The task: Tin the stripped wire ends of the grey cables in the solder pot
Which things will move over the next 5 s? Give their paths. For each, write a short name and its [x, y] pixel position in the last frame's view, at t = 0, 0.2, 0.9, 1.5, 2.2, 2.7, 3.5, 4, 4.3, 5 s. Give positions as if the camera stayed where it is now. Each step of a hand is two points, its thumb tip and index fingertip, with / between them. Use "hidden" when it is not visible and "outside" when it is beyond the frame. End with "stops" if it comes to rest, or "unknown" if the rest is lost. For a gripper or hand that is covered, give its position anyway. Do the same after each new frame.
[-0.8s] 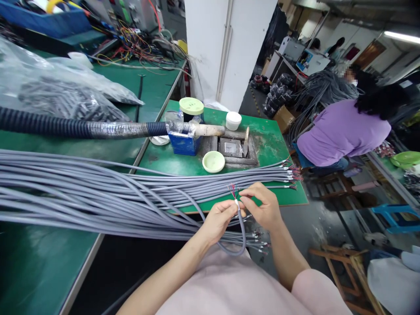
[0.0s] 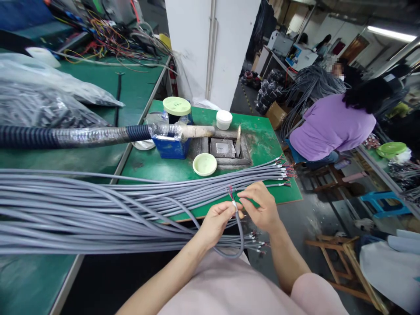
grey cable with stripped wire ends: [241, 244] [238, 246] [261, 204] [243, 189] [229, 191] [225, 190] [232, 166] [234, 166] [245, 175] [248, 238]
left hand: [236, 207]/[242, 207] [227, 200]/[231, 204] [236, 222]/[245, 215] [228, 213]/[236, 207] [228, 214]/[237, 208] [228, 213]/[234, 208] [229, 213]/[234, 208] [229, 213]/[235, 207] [231, 239]/[242, 236] [236, 201]/[236, 218]
right hand: [244, 200]/[237, 197] [239, 212]/[225, 210] [258, 163]/[251, 156] [226, 149]/[222, 148] [202, 153]/[201, 155] [200, 153]/[201, 155] [229, 131]/[228, 134] [226, 135]/[225, 137] [234, 139]/[230, 139] [249, 219]/[238, 213]

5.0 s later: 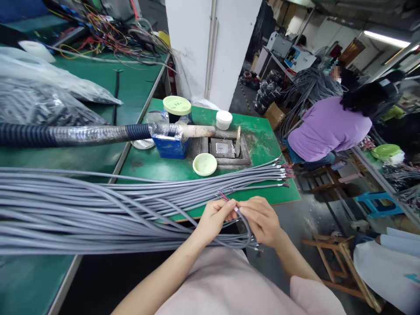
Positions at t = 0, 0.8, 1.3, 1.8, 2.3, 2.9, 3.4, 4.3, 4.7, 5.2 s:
grey cable with stripped wire ends: [248, 238] [245, 249] [243, 248] [239, 249] [234, 252] [227, 255] [226, 259] [228, 261] [220, 240] hidden
left hand: [236, 201]/[236, 218] [235, 207]/[245, 216] [235, 207]/[241, 223] [237, 209]/[238, 229] [238, 209]/[237, 228] [237, 211]/[230, 226] [238, 210]/[229, 227] [247, 220]/[245, 229] [228, 201]/[229, 196] [230, 203]/[228, 197]
right hand: [249, 220]/[238, 213] [239, 232]/[242, 238] [238, 231]/[240, 235] [239, 231]/[242, 237] [238, 229]/[245, 238] [235, 226]/[235, 235] [233, 228]/[234, 236] [244, 233]/[249, 246] [247, 241]/[250, 251] [255, 195]/[254, 188]

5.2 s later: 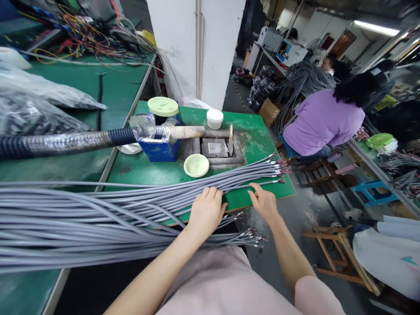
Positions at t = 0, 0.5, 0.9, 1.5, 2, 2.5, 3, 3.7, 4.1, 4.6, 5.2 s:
grey cable with stripped wire ends: [244, 186] [242, 199] [244, 198] [255, 228] [235, 234] [234, 230] [227, 234] [223, 234] [219, 230] [204, 229] [220, 201]
left hand: [225, 203]/[223, 196] [229, 209]/[228, 210] [235, 208]/[231, 214] [236, 210]/[240, 203] [240, 207]/[236, 214] [229, 195]/[231, 197] [228, 196]/[230, 196] [228, 195]/[229, 195] [235, 206]/[235, 204] [218, 194]/[219, 194] [213, 197]/[216, 196]
right hand: [251, 193]/[250, 185] [247, 181]/[248, 181] [253, 189]/[253, 196] [252, 212]/[245, 217] [239, 215]/[239, 226] [238, 211]/[232, 209] [238, 208]/[231, 210] [236, 208]/[230, 212] [236, 201]/[233, 200] [221, 190]/[222, 192] [196, 163]/[200, 166]

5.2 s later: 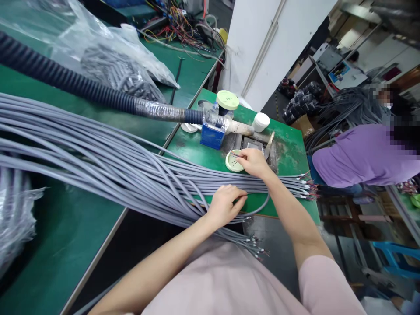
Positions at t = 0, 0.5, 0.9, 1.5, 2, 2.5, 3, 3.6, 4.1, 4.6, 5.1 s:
grey cable with stripped wire ends: [264, 205] [268, 200] [269, 193] [267, 191] [269, 191] [281, 225] [284, 240] [275, 238] [273, 244] [270, 244] [268, 248]
left hand: [246, 197]/[247, 197] [245, 197]/[248, 197] [245, 196]/[248, 196] [245, 196]/[248, 196] [245, 196]/[248, 195] [268, 191]/[267, 184] [262, 191]/[261, 194] [267, 208]/[269, 210] [276, 222]/[276, 223] [272, 216]/[270, 216] [270, 220]/[268, 220]
right hand: [237, 159]/[239, 162] [246, 152]/[248, 156] [262, 147]/[264, 153] [260, 148]/[261, 152] [261, 148]/[263, 153] [271, 181]/[270, 185] [271, 208]/[265, 209] [277, 208]/[276, 215] [277, 210]/[271, 205] [274, 203]/[273, 205] [272, 200]/[273, 204]

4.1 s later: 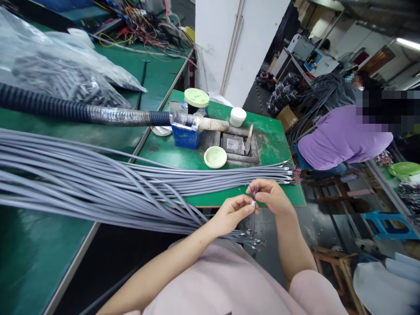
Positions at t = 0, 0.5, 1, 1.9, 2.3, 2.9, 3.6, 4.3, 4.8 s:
grey cable with stripped wire ends: [253, 229] [251, 230] [249, 234] [243, 243] [245, 232] [246, 229] [263, 207] [244, 184] [241, 184]
left hand: [254, 208]/[256, 209] [250, 203]/[251, 204] [250, 207]/[250, 208] [245, 215]/[245, 218] [233, 199]/[235, 200] [234, 199]/[234, 199] [227, 200]/[231, 191] [215, 194]/[219, 191] [215, 194]/[219, 191]
right hand: [253, 196]/[249, 193] [251, 191]/[251, 193] [249, 188]/[251, 192] [241, 197]/[239, 196] [243, 190]/[240, 190] [239, 190]/[238, 192] [248, 174]/[242, 165] [221, 142]/[220, 146] [215, 144]/[215, 148]

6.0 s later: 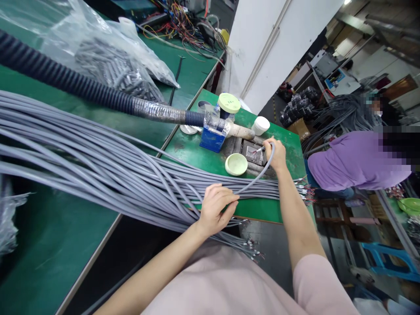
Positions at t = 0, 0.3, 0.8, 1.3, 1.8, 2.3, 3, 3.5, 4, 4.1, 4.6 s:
grey cable with stripped wire ends: [261, 173] [280, 195] [277, 269] [274, 275] [274, 267] [275, 265] [278, 258] [280, 256] [288, 231] [284, 223] [269, 203]
left hand: [234, 203]/[239, 200] [235, 202]/[240, 199] [254, 212]/[256, 223] [256, 220]/[256, 234] [262, 220]/[256, 235] [255, 207]/[249, 208] [256, 211]/[248, 212] [257, 208]/[249, 210] [248, 207]/[247, 208] [245, 203]/[244, 204] [245, 202]/[245, 203]
right hand: [266, 142]/[263, 145] [276, 154]/[270, 154] [264, 240]/[254, 238] [264, 252]/[256, 244] [261, 232]/[255, 247] [262, 229]/[256, 244] [253, 213]/[254, 212] [258, 203]/[258, 207] [271, 179]/[273, 182] [271, 171]/[274, 174] [260, 156]/[265, 159]

